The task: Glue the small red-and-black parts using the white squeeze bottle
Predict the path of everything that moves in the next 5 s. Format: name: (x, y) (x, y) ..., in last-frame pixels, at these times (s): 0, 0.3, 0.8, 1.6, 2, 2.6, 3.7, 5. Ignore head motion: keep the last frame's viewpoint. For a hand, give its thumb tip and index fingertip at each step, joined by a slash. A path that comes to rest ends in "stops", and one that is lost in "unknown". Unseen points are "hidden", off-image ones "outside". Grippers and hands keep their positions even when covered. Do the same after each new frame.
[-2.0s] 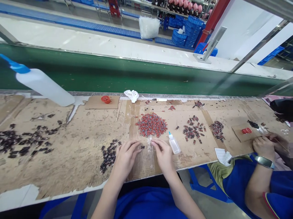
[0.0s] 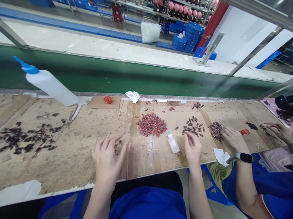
small white squeeze bottle with teal tip: (173, 144) (173, 142) (167, 142) (159, 142) (160, 142) (160, 142) (174, 142) (174, 142)
small black plastic part: hidden (122, 141) (143, 145) (144, 145) (144, 145) (144, 145) (143, 145) (147, 145)
left hand: (130, 142)/(125, 138) (122, 141)/(122, 144) (141, 147)/(143, 144) (141, 146)/(140, 140) (142, 146)/(140, 141) (141, 146)/(141, 141) (138, 133)/(140, 133) (144, 146)/(145, 145)
right hand: (184, 135)/(182, 133) (168, 143)/(173, 139) (162, 146)/(163, 143) (155, 142)/(154, 144) (157, 141)/(155, 142) (157, 141)/(156, 143) (150, 143)/(148, 141) (150, 144)/(148, 144)

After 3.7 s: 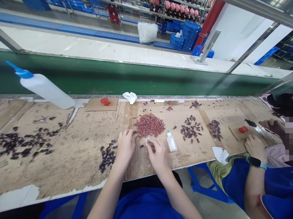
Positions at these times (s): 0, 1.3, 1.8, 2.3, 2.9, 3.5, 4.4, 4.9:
small white squeeze bottle with teal tip: (172, 142) (172, 142) (172, 142) (172, 142) (172, 142) (172, 142) (158, 144) (157, 144)
small black plastic part: (141, 146) (145, 146) (147, 147) (149, 149) hidden hidden hidden hidden
left hand: (136, 134)/(138, 134) (142, 146)/(144, 146) (146, 149)/(145, 146) (147, 151)/(145, 145) (115, 142)/(117, 143) (138, 148)/(142, 148) (139, 149)/(141, 147) (140, 149)/(140, 147)
right hand: (148, 144)/(146, 142) (148, 145)/(146, 144) (148, 147)/(147, 146) (151, 150)/(148, 147) (181, 136)/(184, 132) (170, 143)/(171, 140) (156, 143)/(155, 145) (154, 142)/(153, 145)

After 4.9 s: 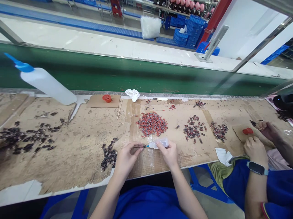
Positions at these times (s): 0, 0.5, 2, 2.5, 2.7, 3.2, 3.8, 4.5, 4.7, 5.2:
small white squeeze bottle with teal tip: (159, 144) (160, 143) (176, 141) stops
small black plastic part: (144, 146) (145, 146) (144, 147) (144, 147) (144, 147) (145, 145) (148, 147) (151, 147) stops
small red-and-black part: hidden hidden hidden (148, 137) (147, 137) (148, 139) (149, 146) (152, 147) stops
left hand: (142, 148)/(142, 146) (142, 148)/(142, 146) (140, 137)/(142, 138) (144, 137)/(145, 137) (144, 137)/(147, 138) (144, 145)/(144, 142) (144, 147)/(146, 148) (149, 151)/(149, 149) (149, 151)/(149, 148) (153, 150)/(152, 149)
right hand: (156, 142)/(155, 144) (158, 142)/(157, 144) (174, 141)/(177, 137) (152, 139)/(147, 136) (150, 139)/(145, 137) (151, 139)/(149, 141) (149, 144)/(149, 148) (154, 147)/(153, 151) (155, 147)/(153, 151) (154, 149)/(154, 144)

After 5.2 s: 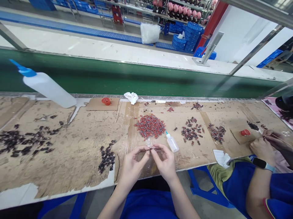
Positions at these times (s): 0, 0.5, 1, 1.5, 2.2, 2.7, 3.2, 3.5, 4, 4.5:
small white squeeze bottle with teal tip: (172, 143) (172, 143) (179, 141) (167, 144) (152, 145) (153, 145) (152, 145) (154, 144) (153, 145) (173, 140)
left hand: (150, 152)/(149, 151) (115, 140)/(117, 141) (131, 140)/(134, 142) (138, 150)/(138, 151) (134, 151)/(135, 149) (134, 151)/(135, 149) (135, 151)/(136, 148) (135, 151)/(136, 148) (134, 151)/(136, 149) (142, 143)/(141, 143)
right hand: (151, 151)/(151, 146) (179, 139)/(181, 134) (175, 142)/(176, 138) (167, 143)/(165, 145) (150, 143)/(152, 147) (151, 144)/(153, 147) (150, 144)/(152, 147) (152, 143)/(154, 146) (151, 143)/(152, 146) (171, 141)/(176, 140)

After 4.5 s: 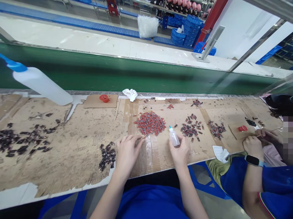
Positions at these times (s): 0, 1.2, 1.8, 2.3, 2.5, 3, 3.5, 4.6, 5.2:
small white squeeze bottle with teal tip: (174, 137) (171, 138) (171, 138) (171, 138) (171, 138) (171, 138) (171, 138) (172, 140) (162, 142)
small black plastic part: hidden (143, 144) (147, 144) (150, 147) (152, 146) (152, 146) hidden hidden hidden
small red-and-black part: (145, 137) (144, 144) (148, 143) (150, 146) (153, 146) (153, 145) hidden hidden hidden
left hand: (142, 140)/(142, 140) (141, 146)/(141, 146) (146, 149)/(145, 147) (150, 149)/(145, 143) (152, 150)/(146, 140) (152, 147)/(147, 139) (114, 139)/(116, 139) (143, 146)/(146, 146) (144, 146)/(146, 147)
right hand: (172, 138)/(176, 137) (145, 143)/(144, 144) (148, 145)/(147, 145) (152, 148)/(149, 148) (154, 146)/(153, 144) (154, 148)/(151, 148) (182, 134)/(184, 130) (175, 135)/(172, 137) (159, 140)/(159, 144)

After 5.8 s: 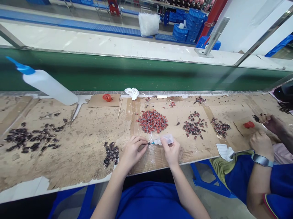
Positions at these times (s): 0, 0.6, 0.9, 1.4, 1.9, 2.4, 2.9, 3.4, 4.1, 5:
small white squeeze bottle with teal tip: (164, 140) (163, 140) (177, 137) stops
small red-and-black part: hidden hidden hidden hidden hidden (153, 132) (152, 137) (149, 139) (150, 141) (153, 144)
left hand: (147, 145)/(148, 146) (147, 145)/(148, 146) (147, 144)/(148, 144) (148, 134)/(150, 131) (142, 132)/(145, 131) (146, 142)/(148, 143) (144, 142)/(145, 140) (145, 143)/(147, 140) (147, 145)/(148, 142) (153, 146)/(153, 144)
right hand: (161, 138)/(161, 141) (161, 138)/(160, 141) (174, 136)/(177, 137) (172, 140)/(174, 141) (154, 133)/(150, 132) (155, 133)/(152, 133) (154, 137)/(151, 138) (150, 141)/(148, 140) (152, 145)/(144, 143) (154, 146)/(153, 143)

